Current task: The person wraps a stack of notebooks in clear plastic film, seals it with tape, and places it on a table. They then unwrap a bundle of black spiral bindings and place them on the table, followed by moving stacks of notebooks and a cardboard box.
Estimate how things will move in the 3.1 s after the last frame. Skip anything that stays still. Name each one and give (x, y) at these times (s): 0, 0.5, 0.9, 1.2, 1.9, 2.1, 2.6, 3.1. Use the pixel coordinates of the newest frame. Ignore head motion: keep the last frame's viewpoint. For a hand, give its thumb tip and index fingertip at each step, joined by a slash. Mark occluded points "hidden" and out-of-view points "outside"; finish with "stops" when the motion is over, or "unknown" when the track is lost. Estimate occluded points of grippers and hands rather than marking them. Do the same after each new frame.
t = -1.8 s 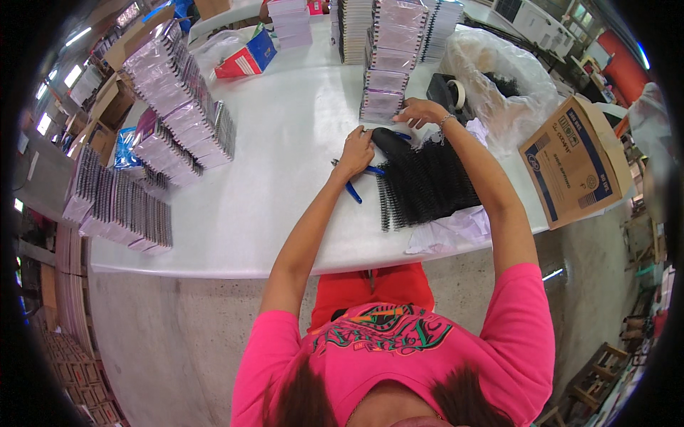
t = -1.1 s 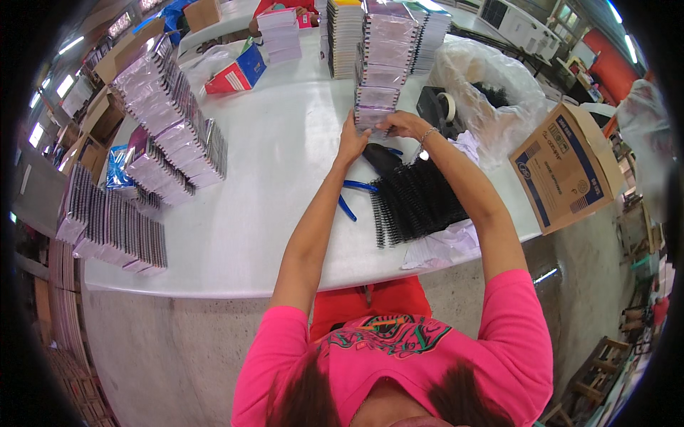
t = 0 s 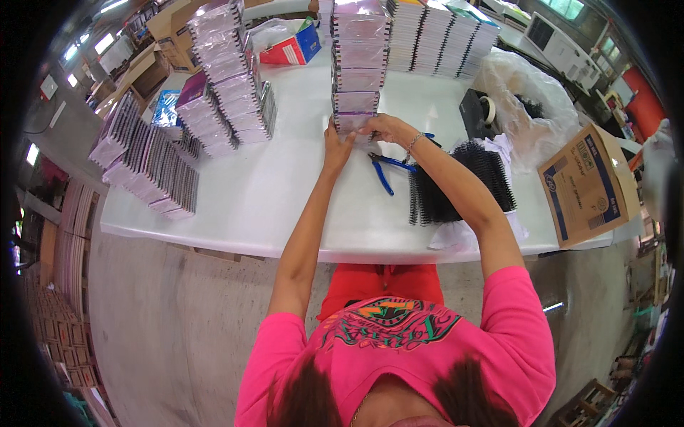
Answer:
tall stack of wrapped purple spiral notebooks: (359, 66) (307, 85) (270, 110) (237, 122) (181, 144) stops
left hand: (354, 134)/(334, 113) (320, 161)/(292, 146) (299, 183)/(265, 172) (277, 191)/(245, 184) (233, 210)/(205, 209) (236, 209)/(212, 201) (230, 205)/(206, 198) (231, 207)/(204, 199)
right hand: (359, 132)/(357, 128) (320, 159)/(316, 148) (298, 184)/(291, 169) (273, 189)/(269, 174) (220, 200)/(234, 180) (216, 198)/(232, 180) (214, 195)/(229, 175) (222, 203)/(229, 175)

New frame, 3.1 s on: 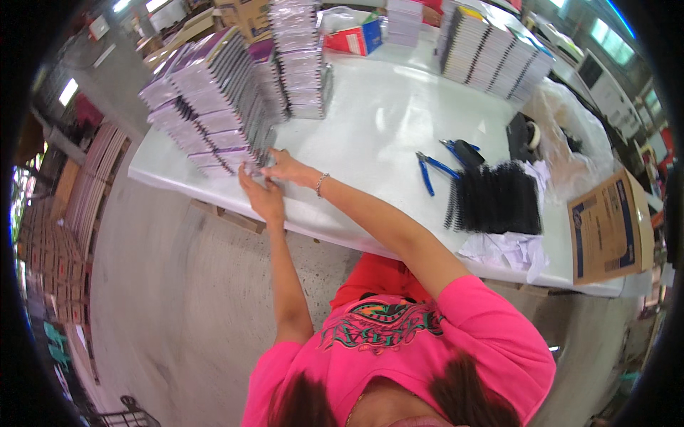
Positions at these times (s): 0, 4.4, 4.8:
tall stack of wrapped purple spiral notebooks: (227, 105) (246, 101) (246, 101)
blue-handled cutting pliers: (453, 147) (463, 117) (569, 186)
right hand: (259, 172)/(271, 147) (483, 128)/(483, 113) (572, 187)/(570, 177)

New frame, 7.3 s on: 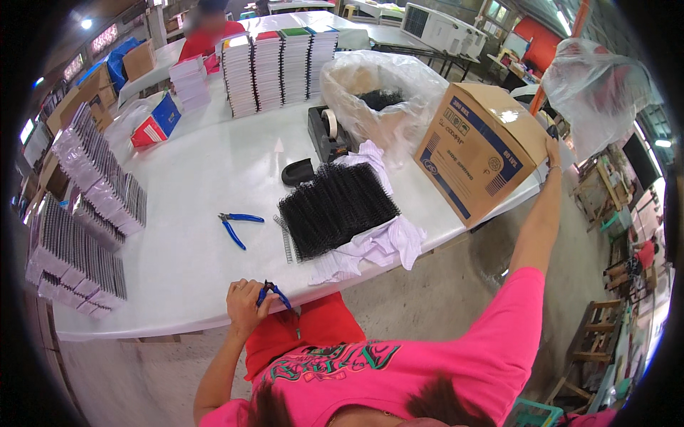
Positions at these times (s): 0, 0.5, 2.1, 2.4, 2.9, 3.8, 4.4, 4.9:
blue-handled cutting pliers: (271, 291) (274, 293) (277, 286) (280, 289) (282, 289) (287, 291) (283, 295) (288, 292)
brown cardboard box with blue print: (481, 149) (481, 151) (473, 170) (483, 164) (469, 166) (470, 162) (458, 165) (468, 166)
left hand: (278, 294)/(262, 292) (281, 297)/(263, 296) (281, 291)/(268, 287) (286, 294)/(272, 287) (285, 294)/(271, 288) (291, 296)/(277, 285) (286, 298)/(272, 289) (292, 297)/(280, 286)
right hand: (542, 135)/(545, 140) (548, 132)/(550, 141) (509, 128)/(511, 116) (430, 84)/(441, 75) (409, 96)/(417, 80) (553, 169)/(542, 159) (550, 156)/(560, 158) (398, 81)/(411, 74)

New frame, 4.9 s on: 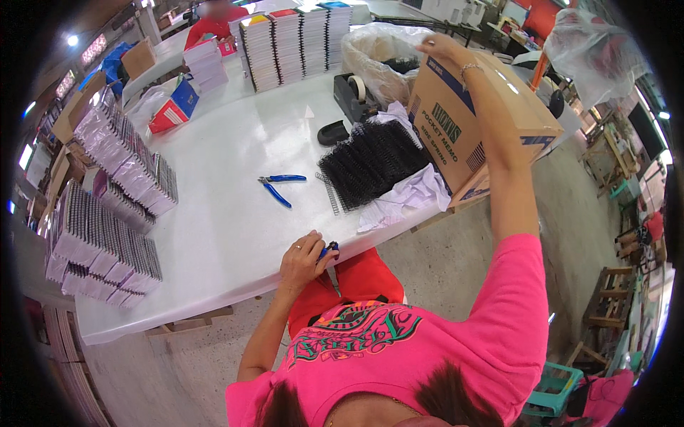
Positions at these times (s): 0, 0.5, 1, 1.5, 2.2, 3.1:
blue-handled cutting pliers: (330, 249) (331, 248) (329, 247) (331, 247) (327, 210) (551, 152)
left hand: (334, 253)/(321, 243) (335, 252)/(319, 246) (335, 252)/(320, 246) (335, 252)/(321, 245) (336, 217)/(337, 223) (262, 205)/(265, 201)
right hand: (412, 51)/(421, 45) (404, 60)/(414, 51) (557, 101)/(552, 95) (546, 126)/(536, 120) (354, 229)/(347, 184) (544, 159)/(550, 154)

